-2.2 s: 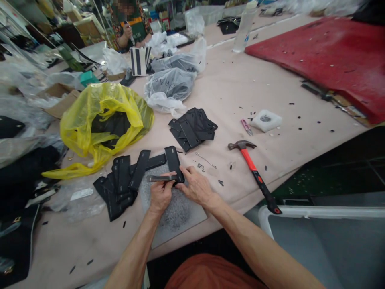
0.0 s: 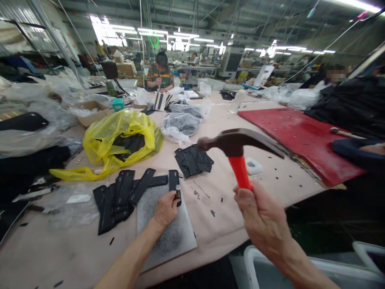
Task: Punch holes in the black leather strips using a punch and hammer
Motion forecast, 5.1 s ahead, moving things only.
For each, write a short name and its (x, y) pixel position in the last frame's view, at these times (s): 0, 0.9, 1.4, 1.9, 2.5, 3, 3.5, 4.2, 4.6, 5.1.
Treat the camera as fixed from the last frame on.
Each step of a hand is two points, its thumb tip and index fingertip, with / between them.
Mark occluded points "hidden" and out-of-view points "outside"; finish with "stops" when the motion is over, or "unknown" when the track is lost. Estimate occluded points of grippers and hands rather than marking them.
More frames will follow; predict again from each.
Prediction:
claw hammer with red and black handle: (239, 167) (204, 203) (219, 202) (229, 202) stops
metal punch: (177, 196) hidden hidden hidden (157, 189) (172, 194) (169, 192) (166, 192) (165, 192) (161, 191)
right hand: (233, 195)/(231, 202) (211, 210)/(220, 219) unknown

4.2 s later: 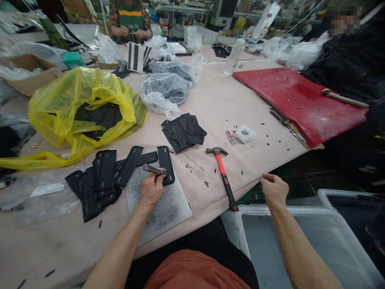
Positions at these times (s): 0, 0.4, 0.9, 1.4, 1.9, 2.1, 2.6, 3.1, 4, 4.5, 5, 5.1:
metal punch: (155, 170) (153, 171) (148, 170) (134, 171) (136, 171) (137, 171) (137, 170) (139, 171) (137, 170) (136, 169) (141, 170) (140, 170)
black leather strip: (165, 164) (165, 164) (164, 163) (164, 166) (180, 135) (180, 135) (189, 128) stops
black leather strip: (129, 165) (129, 165) (129, 165) (129, 165) (129, 165) (129, 165) (129, 165) (129, 165) (162, 147) (167, 174) stops
left hand: (163, 174)/(165, 170) (162, 174)/(164, 170) (159, 173)/(161, 170) (147, 172)/(149, 173) stops
right hand: (263, 178)/(264, 175) (257, 167)/(260, 161) (168, 166)/(171, 165) (168, 166)/(170, 162) (184, 140)/(185, 131) (184, 133)/(196, 123) (180, 139)/(189, 126) (172, 137)/(178, 127) (170, 153)/(170, 153) (183, 182)/(179, 176) (169, 185)/(170, 180) (170, 186)/(169, 186)

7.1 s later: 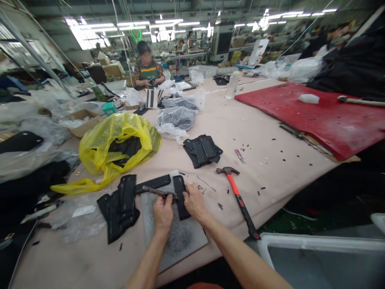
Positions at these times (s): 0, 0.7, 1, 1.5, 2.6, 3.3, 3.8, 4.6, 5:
claw hammer with red and black handle: (236, 194) (236, 194) (236, 194) (236, 194) (236, 194) (235, 177) (226, 149) (237, 180) (240, 193)
metal punch: (159, 192) (165, 188) (170, 189) (172, 189) (177, 186) (180, 186) (180, 184) (180, 186) (178, 187)
black leather strip: (181, 197) (183, 212) (182, 212) (182, 211) (185, 216) stops
left hand: (171, 195)/(172, 195) (174, 191)/(176, 189) (177, 191)/(179, 189) stops
right hand: (186, 193)/(184, 185) (188, 208)/(185, 195) (187, 208)/(186, 194) (187, 207)/(186, 193) (206, 201)/(205, 191) (233, 181)/(232, 188) (215, 182)/(217, 189) (233, 183)/(236, 194) (191, 205)/(190, 192)

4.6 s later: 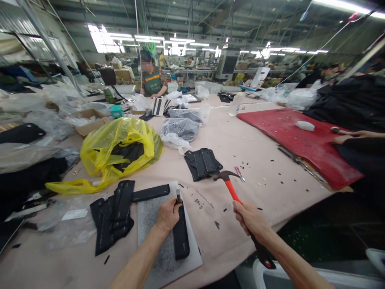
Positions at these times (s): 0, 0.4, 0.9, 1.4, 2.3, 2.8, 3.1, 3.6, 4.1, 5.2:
claw hammer with red and black handle: (236, 198) (238, 212) stops
metal punch: (179, 197) (176, 198) (161, 191) (167, 205) (163, 204) (161, 202) (165, 204) (159, 206) (163, 204) (167, 207)
black leather strip: (181, 230) (181, 230) (177, 222) (180, 230) (179, 227) (179, 227) (179, 227) (175, 206) (173, 196) (173, 194)
left hand: (177, 204)/(180, 203) (177, 203)/(180, 202) (170, 197)/(171, 196) (171, 210)/(175, 206) (172, 209)/(173, 206) (172, 208)/(173, 204) (173, 208)/(175, 205) (170, 209)/(172, 205) (172, 209)/(174, 205) (176, 208)/(177, 205)
right hand: (233, 202)/(235, 213) (188, 220)/(189, 206) (171, 236)/(177, 213) (184, 208)/(180, 206) (256, 219)/(252, 219) (301, 237)/(300, 238) (228, 236)/(231, 217) (179, 230)/(178, 205) (177, 217)/(178, 201) (183, 218)/(180, 200)

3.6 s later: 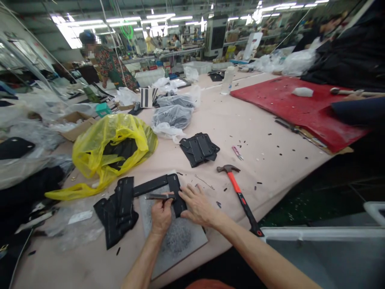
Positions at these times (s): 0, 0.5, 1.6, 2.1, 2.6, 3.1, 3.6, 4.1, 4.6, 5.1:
claw hammer with red and black handle: (238, 191) (238, 191) (238, 191) (238, 191) (236, 192) (234, 195) (241, 171) (265, 136) (206, 190) (229, 177)
metal punch: (159, 197) (163, 195) (167, 197) (172, 195) (175, 194) stops
black leather strip: (177, 194) (173, 186) stops
right hand: (182, 216)/(179, 193) (179, 204)/(178, 189) (185, 204)/(180, 188) (186, 203)/(181, 190) (235, 193)/(235, 190) (228, 190)/(228, 193) (238, 177)/(234, 184) (226, 179)/(226, 186) (211, 197)/(220, 202) (219, 190)/(216, 183)

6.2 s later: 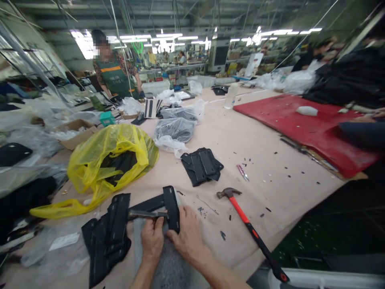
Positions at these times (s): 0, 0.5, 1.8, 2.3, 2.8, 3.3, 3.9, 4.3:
metal punch: (148, 214) (144, 215) (143, 226) (143, 226) (153, 218) (160, 214) (162, 215) (165, 215)
black leather strip: (172, 209) (197, 172) (198, 165) stops
black leather strip: (147, 206) (147, 206) (181, 236) (177, 237) (185, 240) stops
left hand: (161, 215)/(162, 212) (154, 219)/(157, 217) (153, 229)/(156, 226) (153, 228)/(156, 224) (164, 223)/(166, 219) (169, 218)/(172, 213) (172, 219)/(175, 215) (175, 217)/(177, 212)
right hand: (173, 229)/(178, 208) (207, 184)/(205, 182) (191, 233)/(185, 222) (189, 215)/(186, 211) (196, 247)/(197, 236) (183, 249)/(184, 231) (181, 251)/(183, 219) (181, 249)/(183, 218)

